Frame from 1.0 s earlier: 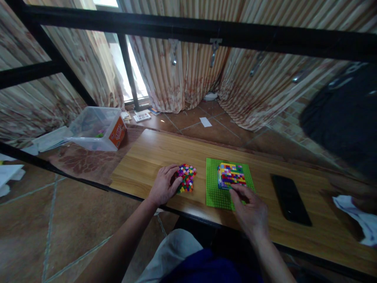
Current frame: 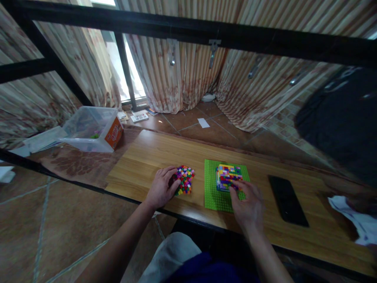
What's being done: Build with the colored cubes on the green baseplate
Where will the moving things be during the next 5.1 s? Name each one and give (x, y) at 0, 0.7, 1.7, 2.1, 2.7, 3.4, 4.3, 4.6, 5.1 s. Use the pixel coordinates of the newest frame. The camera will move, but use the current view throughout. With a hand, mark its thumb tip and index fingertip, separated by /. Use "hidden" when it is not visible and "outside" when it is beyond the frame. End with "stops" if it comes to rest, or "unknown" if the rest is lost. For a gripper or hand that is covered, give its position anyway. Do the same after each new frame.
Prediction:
right hand: (232, 187)/(233, 182) (235, 183)/(234, 180) (230, 185)/(237, 177) (231, 184)/(235, 178) (214, 195)/(214, 190) (192, 193)/(191, 195) (231, 190)/(228, 186) (231, 188)/(230, 186) (232, 192)/(229, 188)

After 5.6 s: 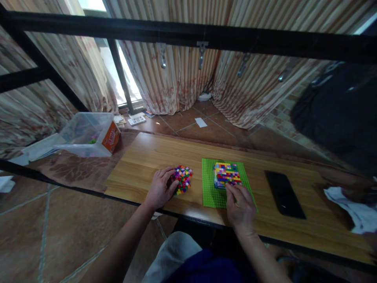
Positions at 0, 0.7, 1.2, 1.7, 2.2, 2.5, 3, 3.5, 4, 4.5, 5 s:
left hand: (178, 181)/(178, 173) (172, 177)/(176, 171) (168, 175)/(171, 168) (169, 175)/(170, 168) stops
right hand: (229, 189)/(225, 186) (194, 191)/(189, 188) (191, 188)/(187, 186) (193, 188)/(188, 186) (220, 190)/(216, 186) (224, 183)/(221, 182) (227, 182)/(226, 181) (226, 183)/(224, 182) (201, 193)/(195, 190) (190, 188)/(187, 187) (193, 190)/(190, 192)

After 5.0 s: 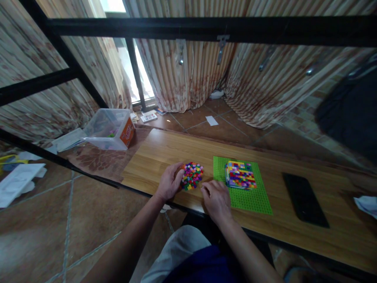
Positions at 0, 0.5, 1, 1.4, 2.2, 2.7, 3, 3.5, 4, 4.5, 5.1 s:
small purple cube: hidden hidden hidden hidden hidden hidden hidden hidden (212, 186) (234, 180) (234, 180)
right hand: (203, 187)/(201, 188) (224, 193)/(220, 191) (239, 184)/(238, 182) (240, 184)/(237, 182) (244, 187)/(239, 183) (241, 189)/(236, 183) (241, 190)/(238, 183) (202, 182)/(200, 178) (213, 186)/(211, 185) (236, 183)/(233, 180) (235, 182)/(237, 179)

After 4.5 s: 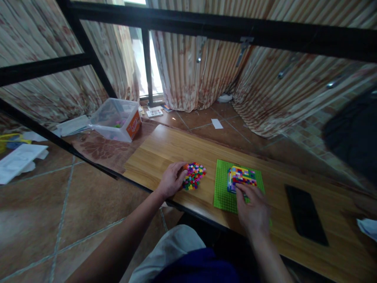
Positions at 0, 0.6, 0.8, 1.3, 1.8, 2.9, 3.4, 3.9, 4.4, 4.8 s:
right hand: (238, 189)/(235, 185) (238, 187)/(239, 185) (240, 190)/(239, 186) (239, 191)/(236, 187) (240, 193)/(237, 187) (204, 193)/(200, 192) (206, 192)/(202, 193) (242, 195)/(237, 188) (236, 187)/(231, 184) (238, 188)/(235, 182)

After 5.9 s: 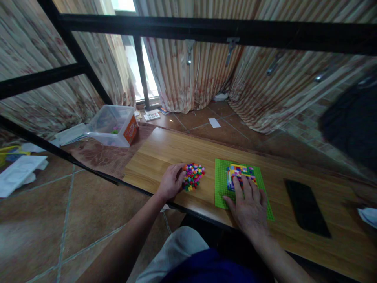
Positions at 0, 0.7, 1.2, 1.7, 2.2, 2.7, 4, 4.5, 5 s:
right hand: (226, 194)/(235, 177) (198, 185)/(195, 181) (214, 193)/(209, 188) (239, 188)/(237, 185) (239, 188)/(238, 185) (239, 188)/(238, 187) (196, 189)/(193, 186) (216, 196)/(210, 191) (236, 189)/(232, 182)

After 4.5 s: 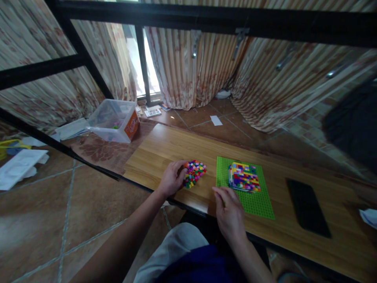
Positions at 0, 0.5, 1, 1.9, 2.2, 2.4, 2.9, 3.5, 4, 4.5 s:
green baseplate with colorful cube structure: (243, 184) (243, 184) (243, 184) (243, 184) (243, 184) (243, 184) (243, 184) (247, 184) (247, 198) (257, 203)
left hand: (186, 170)/(188, 163) (186, 170)/(189, 164) (186, 170)/(188, 164) (186, 170)/(188, 164) (186, 170)/(188, 164) (186, 170)/(188, 164) (186, 170)/(188, 163) (186, 168)/(185, 162) (215, 185)/(214, 171) (249, 185)/(243, 170)
right hand: (218, 194)/(211, 189) (238, 187)/(234, 181) (236, 187)/(233, 184) (238, 187)/(236, 183) (238, 187)/(235, 183) (239, 187)/(234, 183) (241, 190)/(234, 183) (251, 166)/(244, 161) (261, 184)/(256, 185) (278, 183)/(263, 175)

